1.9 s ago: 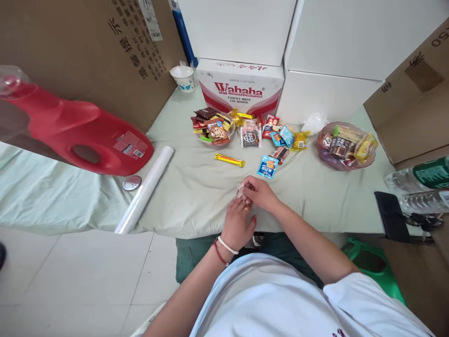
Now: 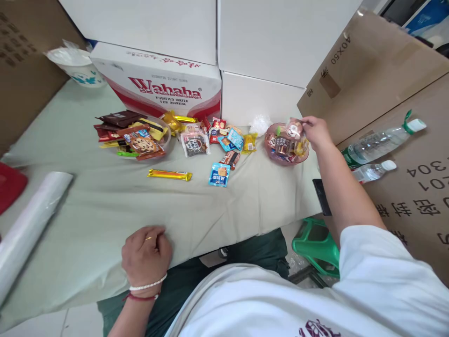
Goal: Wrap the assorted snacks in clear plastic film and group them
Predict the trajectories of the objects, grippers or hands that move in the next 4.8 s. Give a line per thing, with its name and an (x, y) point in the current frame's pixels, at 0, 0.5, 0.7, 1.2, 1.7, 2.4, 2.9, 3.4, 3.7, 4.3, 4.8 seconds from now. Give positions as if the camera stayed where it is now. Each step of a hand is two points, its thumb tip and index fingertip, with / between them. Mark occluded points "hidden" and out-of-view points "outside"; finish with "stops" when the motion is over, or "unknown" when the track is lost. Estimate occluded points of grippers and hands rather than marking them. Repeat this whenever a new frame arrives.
brown and white wrapped snack packet: (294, 129) (272, 137) stops
clear plastic film sheet: hidden hidden (265, 121) (253, 112) (243, 197) (213, 198) (212, 205) (212, 212) (210, 207) (197, 205) (199, 210)
left hand: (160, 234)/(166, 229) (160, 236)/(166, 230) (160, 237)/(165, 232) (157, 237)/(163, 233) (193, 195)/(211, 198) (208, 208)/(201, 205) (209, 207)/(198, 202) (175, 201)/(176, 207) (175, 189)/(174, 199) (178, 190)/(179, 201) (182, 210)/(176, 208)
right hand: (303, 124)/(297, 122) (274, 129)/(271, 130) (271, 115)/(270, 115) (269, 106)/(268, 107) (229, 182)/(234, 184) (233, 172)/(233, 175) (214, 203)/(213, 204) (225, 202)/(224, 200) (229, 202)/(230, 202) (199, 211)/(200, 195) (214, 196)/(223, 199)

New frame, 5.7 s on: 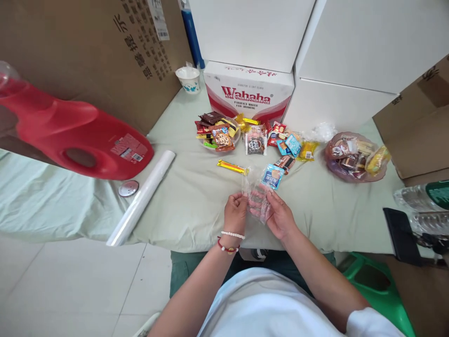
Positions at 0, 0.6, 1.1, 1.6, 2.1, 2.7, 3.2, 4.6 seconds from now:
clear plastic film sheet: (257, 197) (258, 213) (259, 211) (263, 214) (263, 215) (256, 221) stops
red and white snack packet: (276, 133) (276, 133) (276, 133) (276, 133) (276, 133) (279, 136) (303, 123) (269, 206)
left hand: (247, 194)/(244, 198) (223, 201)/(226, 205) (240, 212)/(247, 199) (235, 214)/(235, 199) (235, 219)/(230, 197) (226, 222)/(226, 199) (230, 222)/(227, 200) (231, 225)/(227, 203)
right hand: (265, 194)/(260, 188) (286, 188)/(281, 193) (272, 198)/(278, 187) (304, 197)/(305, 192) (293, 219)/(291, 215) (288, 143)/(286, 135) (295, 134)/(304, 128) (270, 211)/(262, 197)

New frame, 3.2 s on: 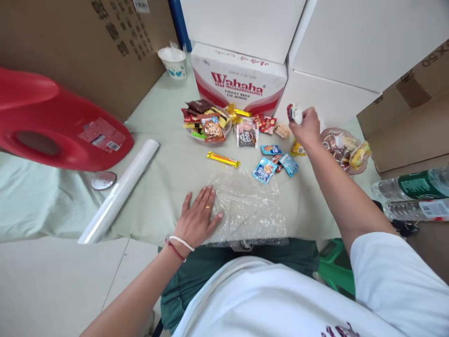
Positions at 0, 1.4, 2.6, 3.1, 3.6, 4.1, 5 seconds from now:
clear plastic film sheet: (249, 211) (249, 211) (243, 196) (242, 196) (242, 197) (254, 198) (224, 193)
red and white snack packet: (295, 114) (260, 195) (241, 200) (241, 200) (239, 195) (244, 194) (225, 193)
left hand: (220, 213)/(217, 190) (221, 216)/(217, 194) (211, 194)/(212, 195) (228, 224)/(240, 212) (213, 206)/(221, 202) (236, 196)/(235, 194) (228, 222)/(233, 206)
right hand: (287, 125)/(295, 120) (261, 200)/(253, 186) (270, 180)/(267, 179) (244, 173)/(242, 172) (244, 209)/(228, 202) (245, 221)/(234, 206) (224, 196)/(225, 192)

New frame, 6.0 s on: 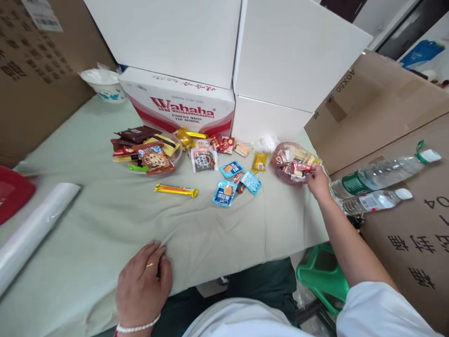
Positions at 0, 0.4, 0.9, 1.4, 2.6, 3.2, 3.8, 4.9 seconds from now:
clear plastic film sheet: hidden hidden (255, 149) (222, 225) (219, 239) (210, 246) (218, 227) (216, 237)
left hand: (166, 254)/(167, 247) (163, 254)/(166, 246) (158, 259)/(158, 252) (231, 230)/(220, 229) (178, 243)/(170, 247) (196, 236)/(191, 236) (197, 227)/(188, 228) (187, 229)/(195, 232)
right hand: (305, 172)/(306, 168) (296, 146)/(293, 144) (258, 150)/(260, 149) (231, 229)/(234, 229) (258, 230)/(261, 225) (226, 247)/(224, 236) (241, 223)/(242, 221) (223, 232)/(226, 221)

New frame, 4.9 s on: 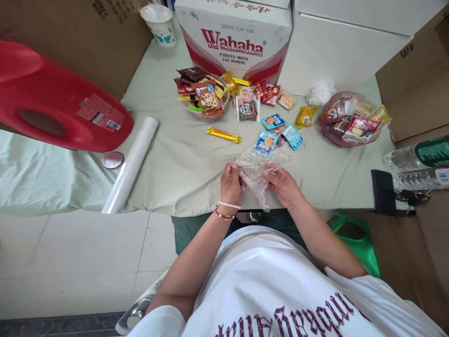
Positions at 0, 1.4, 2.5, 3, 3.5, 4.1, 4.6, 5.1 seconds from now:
clear plastic film sheet: (257, 175) (263, 172) (265, 190) (316, 236) hidden hidden hidden hidden
left hand: (237, 161)/(240, 169) (251, 173)/(238, 170) (236, 181)/(231, 178) (275, 223)/(276, 216) (210, 181)/(210, 181) (216, 185)/(217, 183) stops
right hand: (265, 170)/(265, 166) (288, 164)/(288, 174) (295, 193)/(294, 196) (331, 243)/(337, 248) unknown

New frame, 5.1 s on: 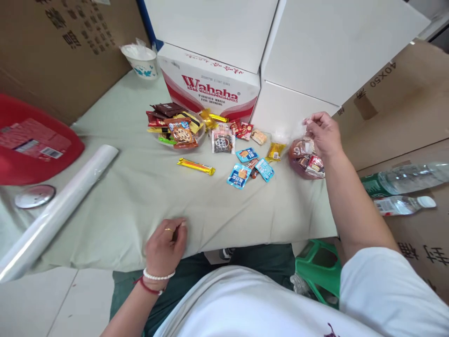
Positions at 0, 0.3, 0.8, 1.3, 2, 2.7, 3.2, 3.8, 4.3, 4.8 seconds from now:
clear plastic film sheet: (300, 131) (267, 199) (234, 209) (229, 212) (235, 216) (235, 214) (237, 208) (241, 210) (239, 209) (217, 217)
left hand: (183, 223)/(186, 221) (208, 205)/(217, 207) (228, 221)/(221, 216) (211, 217)/(203, 214) (217, 224)/(217, 200) (202, 198)/(198, 203) (212, 209)/(202, 204) (226, 210)/(218, 210) (223, 212)/(216, 212) unknown
right hand: (301, 119)/(303, 122) (271, 173)/(273, 171) (258, 192)/(255, 189) (242, 195)/(245, 202) (242, 202)/(236, 203) (262, 205)/(258, 200) (228, 213)/(227, 216) (227, 210)/(230, 212) (231, 207)/(233, 208) (248, 190)/(252, 195)

